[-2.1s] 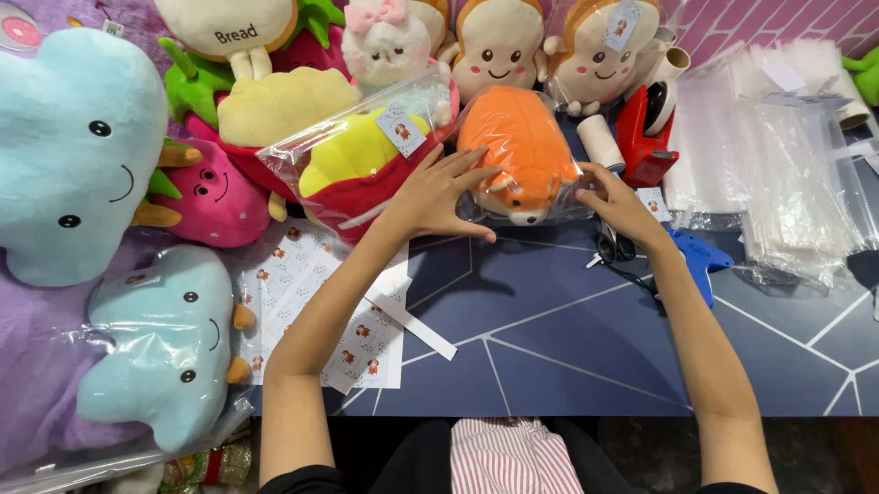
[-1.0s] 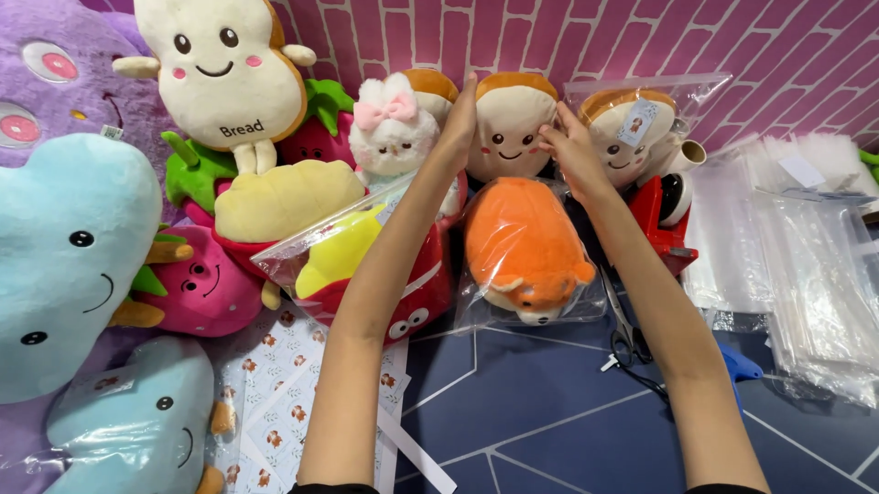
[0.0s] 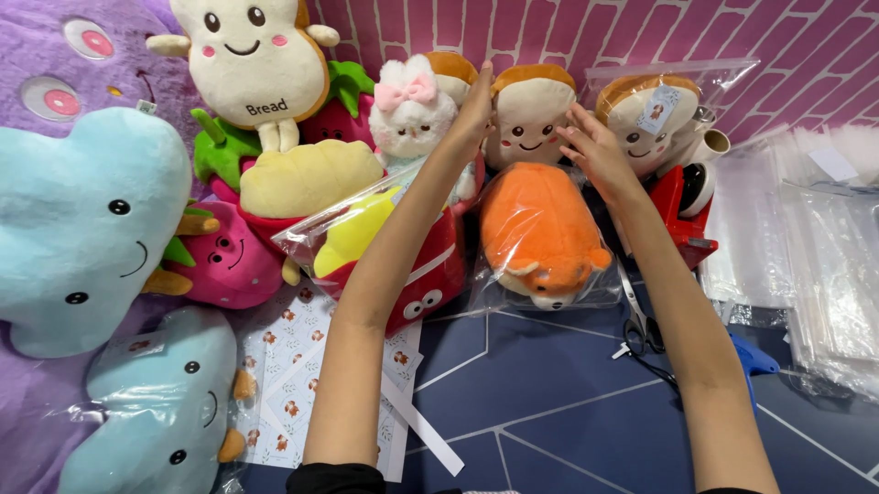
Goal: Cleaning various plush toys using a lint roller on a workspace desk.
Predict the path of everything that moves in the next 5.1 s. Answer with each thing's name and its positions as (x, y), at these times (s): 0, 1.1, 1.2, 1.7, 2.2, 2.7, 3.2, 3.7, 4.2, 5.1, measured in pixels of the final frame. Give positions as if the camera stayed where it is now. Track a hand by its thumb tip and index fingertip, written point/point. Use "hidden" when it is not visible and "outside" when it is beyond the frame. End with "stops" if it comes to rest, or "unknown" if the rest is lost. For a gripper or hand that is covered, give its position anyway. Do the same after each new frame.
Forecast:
bagged french fries plush with round eyes: (385, 258) (379, 252) (382, 246) (402, 185) (522, 124) (537, 90) (538, 93) (531, 146) stops
left hand: (484, 63)/(490, 71) (389, 248)/(374, 188) (394, 236)/(381, 172) (407, 170)/(392, 98) unknown
right hand: (563, 126)/(574, 103) (529, 197)/(546, 167) (521, 196)/(536, 165) (546, 177)/(547, 152) (549, 164)/(568, 113) (572, 131)/(581, 103) (585, 132)/(602, 112) (564, 270)/(577, 208) (538, 265)/(563, 205) (481, 255)/(491, 205)

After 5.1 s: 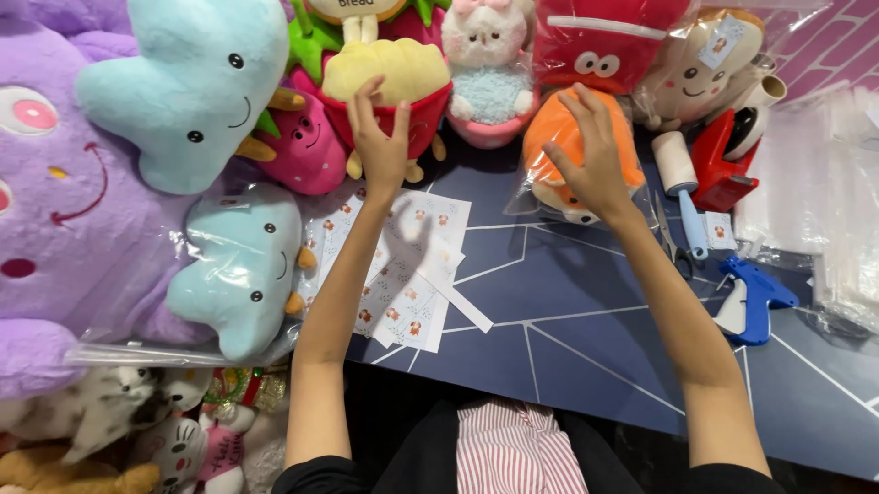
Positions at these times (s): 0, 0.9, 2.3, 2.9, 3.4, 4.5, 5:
bagged french fries plush with round eyes: (604, 38) (604, 38) (604, 38) (604, 38) (618, 33) (431, 55) (386, 97)
smiling french fries plush with legs: (389, 99) (396, 101) (595, 282) stops
left hand: (403, 104)/(388, 82) (359, 124)/(315, 93) (542, 239)/(536, 230) (507, 167)/(510, 159) (565, 66)/(550, 29) (395, 91)/(349, 63) (369, 128)/(311, 103)
right hand: (545, 142)/(561, 95) (452, 86)/(447, 67) (642, 274)/(652, 239) (719, 202)/(712, 182) (691, 69)/(696, 57) (497, 77)/(502, 45) (443, 94)/(443, 74)

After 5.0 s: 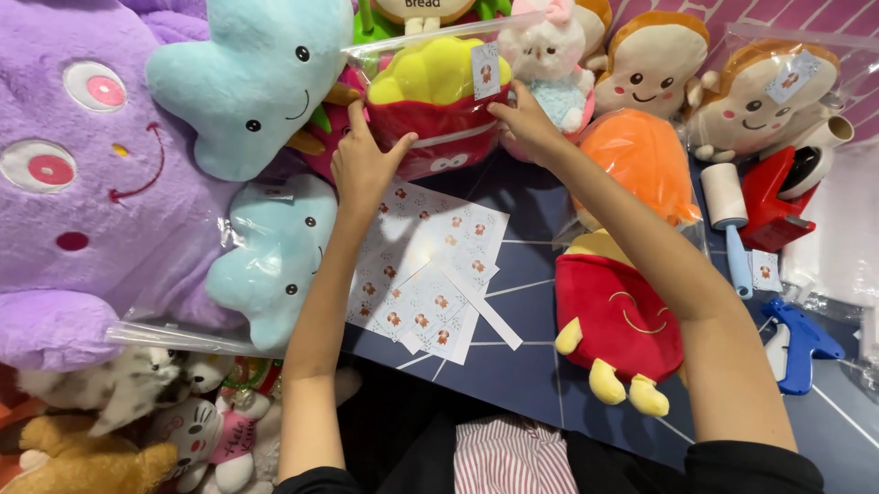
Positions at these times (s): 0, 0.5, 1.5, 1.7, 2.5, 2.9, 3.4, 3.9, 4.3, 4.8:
bagged orange dog plush: (637, 167) (637, 167) (637, 167) (637, 167) (635, 172) (641, 174) (649, 168) (665, 156) (665, 161) (697, 151)
left hand: (415, 133)/(360, 103) (422, 131)/(370, 104) (437, 139)/(411, 95) (436, 141)/(410, 93) (597, 195)/(573, 168) (606, 200)/(581, 169) (602, 162)/(584, 152) (613, 175)/(608, 117) (614, 182)/(610, 140) (601, 162)/(624, 135)
right hand: (491, 105)/(493, 85) (489, 106)/(508, 95) (491, 108)/(511, 102) (521, 118)/(525, 93) (694, 192)/(686, 190) (689, 201)/(693, 188) (728, 179)/(720, 173) (738, 181)/(728, 162) (685, 201)/(736, 144) (731, 198)/(768, 141)

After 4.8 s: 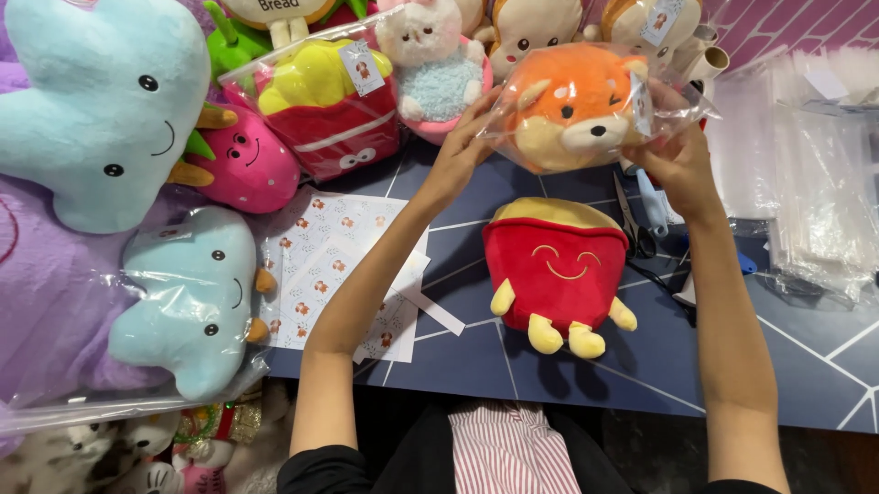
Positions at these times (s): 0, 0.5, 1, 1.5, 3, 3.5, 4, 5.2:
bagged orange dog plush: (577, 107) (568, 116) (462, 106) (371, 153) (363, 203) (378, 196) stops
left hand: (497, 134)/(513, 103) (484, 137)/(487, 134) (401, 143)/(378, 109) (343, 206)/(303, 138) (303, 190)/(319, 183) (332, 250)/(318, 173) (323, 214)/(334, 165) (337, 193)/(333, 153)
right hand: (621, 146)/(641, 84) (667, 114)/(645, 98) (548, 86)/(541, 62) (425, 144)/(428, 119) (402, 160)/(399, 142) (414, 150)/(416, 170) (427, 162)/(428, 154) (414, 179)/(433, 139)

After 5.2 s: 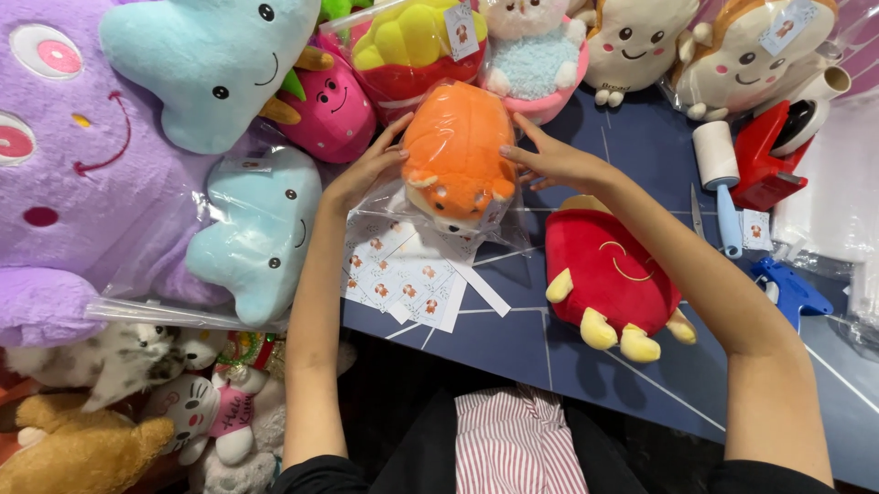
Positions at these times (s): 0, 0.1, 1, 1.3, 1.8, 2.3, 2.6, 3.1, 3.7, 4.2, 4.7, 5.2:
smiling french fries plush with legs: (613, 270) (613, 270) (613, 270) (618, 264) (656, 187) (632, 162) (622, 155) (627, 163) (624, 167) (628, 167) (632, 171) (614, 158)
lint roller with blue handle: (718, 170) (718, 170) (718, 170) (718, 170) (718, 170) (718, 170) (718, 170) (718, 170) (718, 170) (718, 170) (725, 161) (697, 174)
left hand: (414, 151)/(415, 112) (413, 149)/(414, 111) (571, 200)/(570, 177) (595, 242)/(547, 218) (618, 180)/(608, 115) (601, 151)/(565, 114) (602, 187)/(559, 134) (594, 198)/(569, 137) (593, 204)/(564, 137) (597, 203)/(567, 134) (601, 203)/(569, 135) (590, 184)/(550, 125)
right hand: (494, 149)/(515, 114) (505, 147)/(522, 113) (720, 225)/(714, 234) (680, 265)/(667, 280) (692, 208)/(703, 186) (652, 205)/(694, 170) (659, 200)/(688, 170) (686, 390)/(645, 405) (786, 347)/(769, 323) (786, 250)/(781, 245) (723, 213)/(734, 211) (689, 233)/(702, 229)

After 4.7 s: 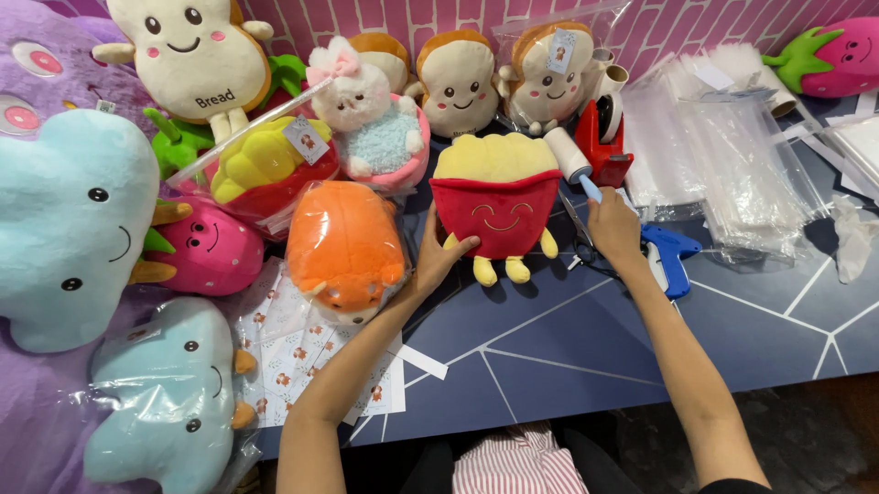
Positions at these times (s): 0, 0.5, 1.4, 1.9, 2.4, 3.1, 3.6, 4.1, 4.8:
smiling french fries plush with legs: (496, 200) (477, 194) (477, 183) (469, 176) (481, 172) (488, 171) stops
lint roller with blue handle: (571, 161) (550, 181) (501, 224) (502, 219) (528, 207) (557, 190) (559, 191) (565, 187) (555, 194)
left hand: (483, 235)/(436, 187) (469, 223)/(417, 185) (472, 219)/(412, 184) (463, 216)/(426, 196) (485, 210)/(444, 193) (483, 215)/(446, 189) (487, 211)/(428, 165) (487, 210)/(432, 164) (472, 214)/(440, 170)
right hand: (590, 201)/(598, 196) (568, 230)/(578, 222) (536, 259)/(542, 247) (536, 259)/(541, 250) (552, 253)/(560, 247) (563, 245)/(570, 241) stops

